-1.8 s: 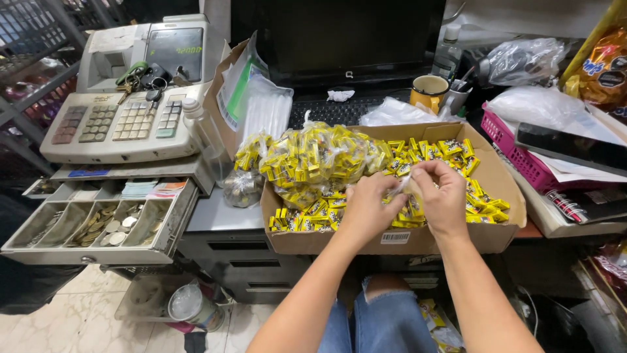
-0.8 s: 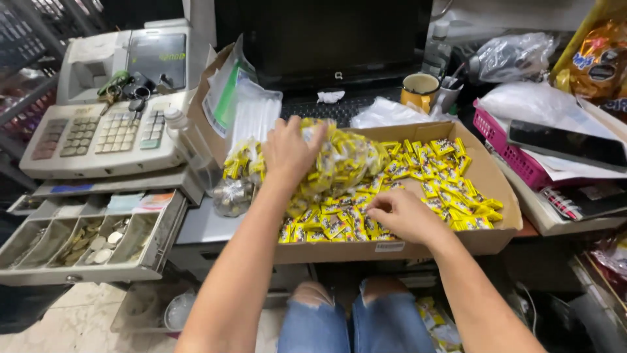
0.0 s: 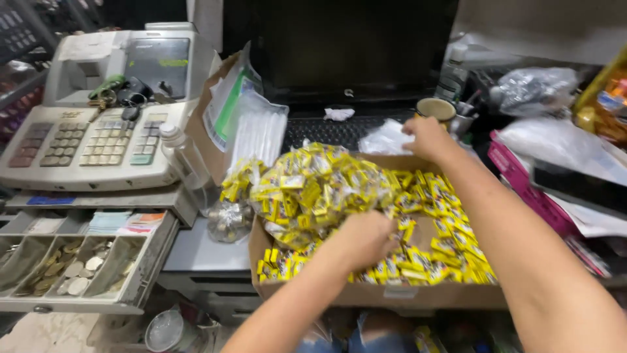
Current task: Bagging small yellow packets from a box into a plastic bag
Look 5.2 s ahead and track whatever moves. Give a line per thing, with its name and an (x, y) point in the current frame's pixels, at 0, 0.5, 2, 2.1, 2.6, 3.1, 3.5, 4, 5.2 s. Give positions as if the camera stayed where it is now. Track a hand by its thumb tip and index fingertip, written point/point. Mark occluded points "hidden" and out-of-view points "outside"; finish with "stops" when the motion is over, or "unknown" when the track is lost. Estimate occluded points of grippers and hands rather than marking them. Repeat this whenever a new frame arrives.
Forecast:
clear plastic bag: hidden (385, 144) (395, 201) (439, 215) (454, 206) (402, 222) (365, 212) (364, 215) (373, 226)
left hand: (394, 243)/(390, 234) (394, 241)/(389, 235) (418, 231)/(398, 175) (406, 213)/(410, 209) (393, 218)/(385, 200) (385, 205)/(369, 196) (327, 178)/(325, 173) (330, 190)/(349, 181) (351, 201)/(370, 203)
right hand: (400, 144)/(404, 134) (398, 158)/(401, 141) (413, 219)/(404, 198) (425, 205)/(417, 187) (488, 140)/(499, 130) (414, 198)/(418, 190) (387, 197)/(388, 177) (416, 224)/(439, 217) (388, 221)/(395, 215)

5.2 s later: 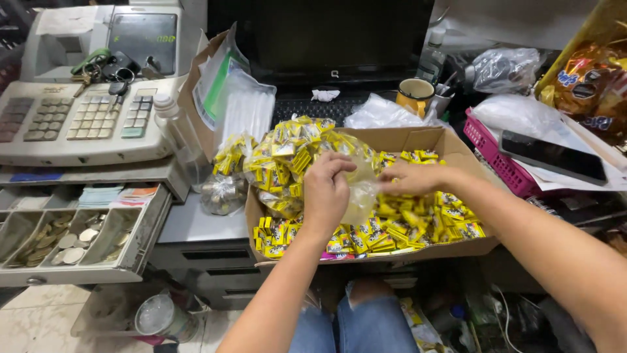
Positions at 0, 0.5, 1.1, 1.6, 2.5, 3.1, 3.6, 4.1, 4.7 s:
clear plastic bag: (360, 191) (362, 194) (364, 187) (372, 193) (389, 190) (388, 191) (387, 190) (387, 192) (386, 202)
small yellow packets: hidden hidden (414, 181) (392, 153) hidden hidden hidden hidden hidden
small yellow packets: hidden hidden hidden hidden hidden hidden (446, 197) (450, 178) (391, 171)
left hand: (340, 169)/(357, 170) (340, 172)/(361, 166) (352, 178)/(357, 160) (366, 187)/(371, 157) (368, 190)/(373, 154) (373, 194)/(375, 154) (371, 194)/(373, 154) (371, 192)/(373, 155) (376, 196)/(375, 154)
right hand: (373, 190)/(379, 187) (397, 209)/(414, 186) (405, 192)/(405, 183) (384, 165)/(392, 143) (430, 213)/(436, 207) (415, 165)/(415, 145) (439, 208)/(433, 192) (439, 188)/(433, 175) (386, 183)/(378, 172)

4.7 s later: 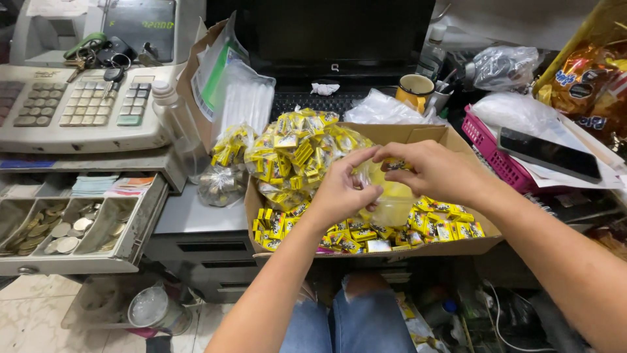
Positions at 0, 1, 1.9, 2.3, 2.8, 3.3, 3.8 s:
small yellow packets: hidden (438, 176) (397, 155) hidden hidden hidden hidden
right hand: (389, 177)/(381, 166) (434, 186)/(431, 176) (375, 160)/(364, 147) (398, 162)/(407, 140) (408, 179)/(407, 166) (420, 186)/(419, 181) (382, 163)/(387, 147)

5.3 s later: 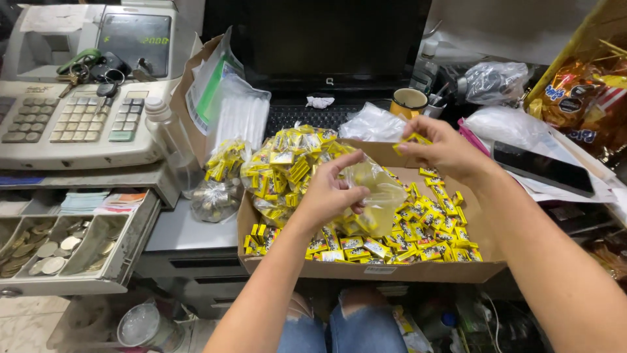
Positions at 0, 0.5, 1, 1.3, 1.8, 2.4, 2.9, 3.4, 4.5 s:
clear plastic bag: (377, 196) (372, 196) (374, 194) (377, 196) (376, 196) (373, 191) (374, 194) (371, 194) (364, 187)
left hand: (367, 191)/(360, 150) (366, 188)/(357, 145) (368, 188)/(358, 145) (370, 191)/(361, 146) (370, 189)/(361, 144) (369, 188)/(360, 144) (368, 189)/(360, 145) (368, 187)/(359, 147) (359, 177)/(351, 139)
right hand: (398, 151)/(401, 139) (382, 155)/(379, 135) (404, 204)/(403, 195) (393, 175)/(391, 164) (372, 151)/(374, 142) (384, 187)/(385, 174) (399, 190)/(392, 174) (401, 192)/(397, 187) (377, 191)/(377, 175)

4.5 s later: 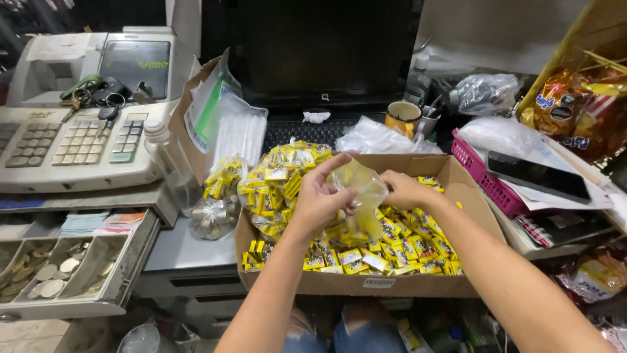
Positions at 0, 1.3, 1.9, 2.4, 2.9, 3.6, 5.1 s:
right hand: (374, 204)/(374, 188) (350, 178)/(352, 161) (393, 221)/(391, 212) (377, 189)/(385, 173) (388, 187)/(397, 177) (390, 200)/(395, 190) (387, 218)/(379, 199)

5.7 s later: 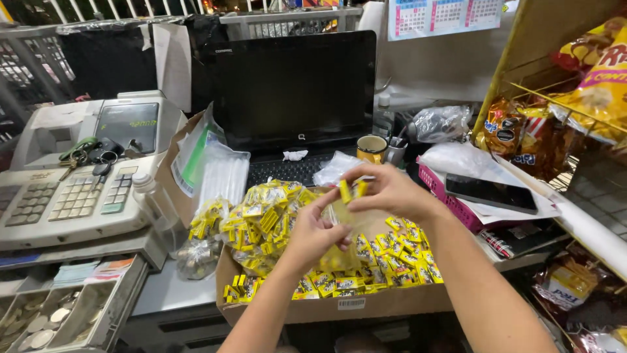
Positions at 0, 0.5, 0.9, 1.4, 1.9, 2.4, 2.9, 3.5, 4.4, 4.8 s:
left hand: (350, 229)/(341, 190) (341, 231)/(333, 192) (331, 222)/(317, 184) (339, 226)/(328, 188) (336, 222)/(324, 186) (342, 226)/(330, 187) (338, 224)/(326, 186) (323, 214)/(315, 181) (326, 213)/(351, 245) (373, 249)/(378, 240)
right hand: (349, 210)/(342, 181) (381, 210)/(379, 202) (391, 260)/(385, 239) (390, 214)/(381, 203) (368, 190)/(366, 177) (350, 197)/(361, 183) (402, 248)/(394, 238) (341, 222)/(340, 215) (343, 207)/(359, 216) (369, 263)/(355, 261)

